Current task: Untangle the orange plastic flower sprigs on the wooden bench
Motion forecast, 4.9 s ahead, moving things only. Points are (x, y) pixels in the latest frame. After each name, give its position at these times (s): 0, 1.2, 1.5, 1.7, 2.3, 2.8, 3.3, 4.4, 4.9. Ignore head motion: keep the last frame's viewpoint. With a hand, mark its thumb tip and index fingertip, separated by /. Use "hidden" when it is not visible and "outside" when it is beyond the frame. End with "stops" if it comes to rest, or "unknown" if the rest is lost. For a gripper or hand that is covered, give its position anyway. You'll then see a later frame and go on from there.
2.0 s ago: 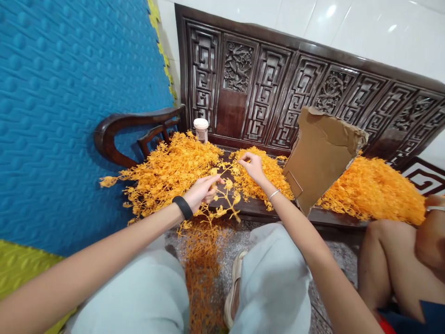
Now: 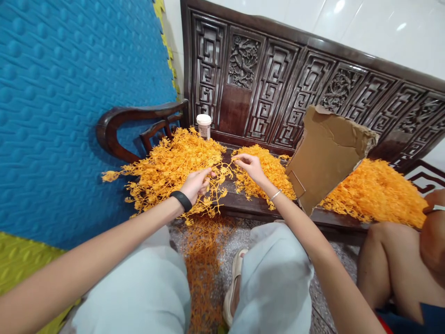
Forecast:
orange plastic flower sprig: (215, 187) (231, 193) (233, 192) (232, 192) (222, 209) (214, 201) (209, 196) (209, 199) (199, 201)
left hand: (212, 169)/(214, 176) (230, 173)/(231, 181) (231, 172)/(231, 178) (229, 170)/(230, 177) (230, 189)/(231, 198) (215, 183)/(216, 193) (211, 177)/(211, 188) (213, 179)/(212, 190) (199, 180)/(199, 190)
right hand: (234, 162)/(232, 161) (242, 159)/(243, 161) (241, 155)/(242, 158) (240, 153)/(240, 156) (272, 156)/(272, 155) (258, 152)/(257, 154) (223, 178)/(223, 175) (275, 154)/(274, 155) (276, 156)/(274, 160)

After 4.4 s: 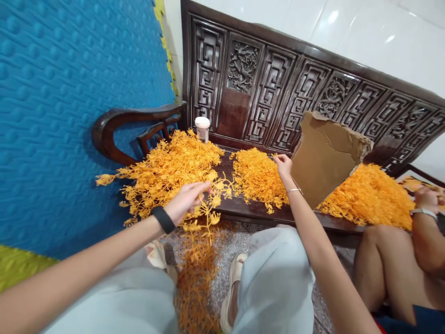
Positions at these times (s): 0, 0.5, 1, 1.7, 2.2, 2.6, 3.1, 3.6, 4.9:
orange plastic flower sprig: (209, 203) (198, 205) (203, 206) (210, 209) (216, 200) (233, 209) (221, 207) (215, 205) (220, 202)
left hand: (213, 183)/(211, 194) (198, 184)/(198, 195) (207, 188)/(205, 199) (216, 195)/(211, 206) (223, 180)/(220, 186) (239, 191)/(237, 201) (228, 191)/(227, 200) (220, 188)/(219, 197) (226, 183)/(229, 193)
right hand: (273, 157)/(272, 158) (274, 159)/(272, 163) (243, 157)/(241, 156) (218, 187)/(219, 188) (227, 165)/(227, 168) (270, 156)/(269, 157) (272, 160)/(271, 158) (265, 162)/(266, 158) (227, 167)/(233, 171)

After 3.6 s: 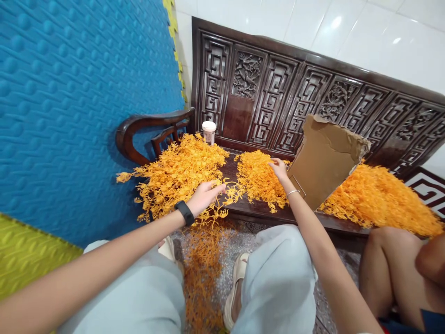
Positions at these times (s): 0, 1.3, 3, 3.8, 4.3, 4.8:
orange plastic flower sprig: (220, 200) (225, 199) (253, 204) (223, 190) (217, 186) (213, 184)
left hand: (225, 185)/(224, 193) (231, 181)/(234, 190) (255, 189)/(258, 197) (229, 179)/(231, 184) (227, 179)/(227, 176) (218, 174)/(222, 173)
right hand: (269, 163)/(269, 160) (232, 167)/(237, 170) (279, 155)/(280, 155) (253, 160)/(252, 168) (227, 176)/(226, 170) (228, 171)/(229, 164)

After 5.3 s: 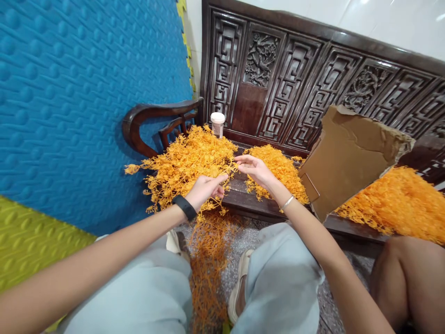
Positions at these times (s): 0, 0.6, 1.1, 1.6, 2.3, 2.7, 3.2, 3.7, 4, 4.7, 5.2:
orange plastic flower sprig: (218, 182) (230, 197) (242, 210) (238, 200) (221, 195) (220, 194) (220, 193) (229, 211) (271, 268) (232, 207) (215, 202)
left hand: (229, 176)/(219, 193) (235, 177)/(223, 190) (246, 183)/(236, 201) (244, 179)/(228, 195) (226, 172)/(215, 186) (223, 172)/(212, 188) (223, 174)/(212, 189) (236, 183)/(231, 194) (281, 248)/(251, 271) (234, 183)/(219, 204) (221, 173)/(213, 191)
right hand: (238, 169)/(236, 160) (243, 165)/(238, 161) (274, 152)/(272, 148) (284, 159)/(285, 157) (245, 157)/(235, 168) (235, 169)/(232, 168) (231, 171)/(231, 174) (243, 166)/(242, 169) (278, 155)/(276, 158) (275, 161)/(281, 152) (227, 184)/(220, 182)

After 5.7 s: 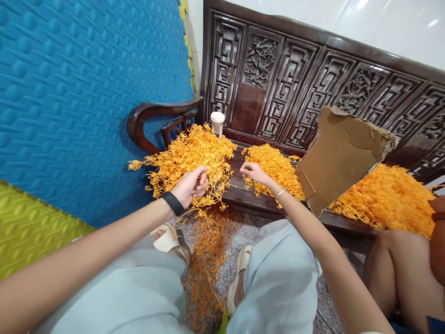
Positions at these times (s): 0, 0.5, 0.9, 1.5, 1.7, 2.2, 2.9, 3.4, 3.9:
orange plastic flower sprig: (207, 195) (217, 194) (219, 193) (231, 192) (236, 193) (251, 193) (242, 185) (227, 183) (223, 185)
left hand: (210, 169)/(201, 183) (225, 169)/(218, 182) (229, 166)/(224, 179) (238, 160)/(238, 170) (241, 159)/(241, 169) (263, 174)/(255, 189) (242, 156)/(237, 174) (224, 154)/(222, 168) (218, 154)/(217, 168)
right hand: (239, 171)/(242, 174) (227, 186)/(229, 186) (240, 162)/(237, 164) (246, 156)/(242, 154) (249, 153)/(244, 151) (280, 153)/(279, 145) (251, 160)/(245, 166) (242, 178)/(237, 169) (243, 175)/(246, 176)

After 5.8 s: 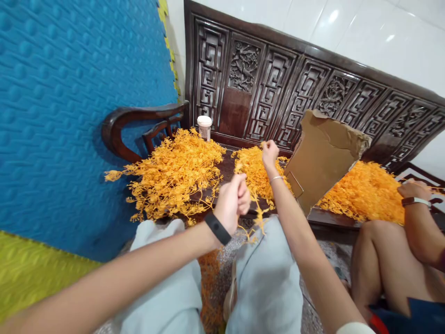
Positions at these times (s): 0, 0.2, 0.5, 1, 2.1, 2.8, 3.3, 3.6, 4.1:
orange plastic flower sprig: (249, 212) (253, 200) (240, 186) (226, 193) (212, 187) (216, 183) (228, 203) (212, 215) (205, 218)
left hand: (244, 172)/(238, 190) (254, 177)/(243, 197) (241, 173)/(233, 189) (223, 163)/(217, 181) (202, 156)/(199, 172) (220, 166)/(218, 179) (237, 178)/(230, 197) (219, 172)/(216, 191) (211, 170)/(225, 177)
right hand: (263, 145)/(261, 149) (268, 152)/(266, 154) (269, 156)/(269, 153) (266, 157)/(266, 159) (230, 175)/(232, 173) (247, 158)/(249, 160) unknown

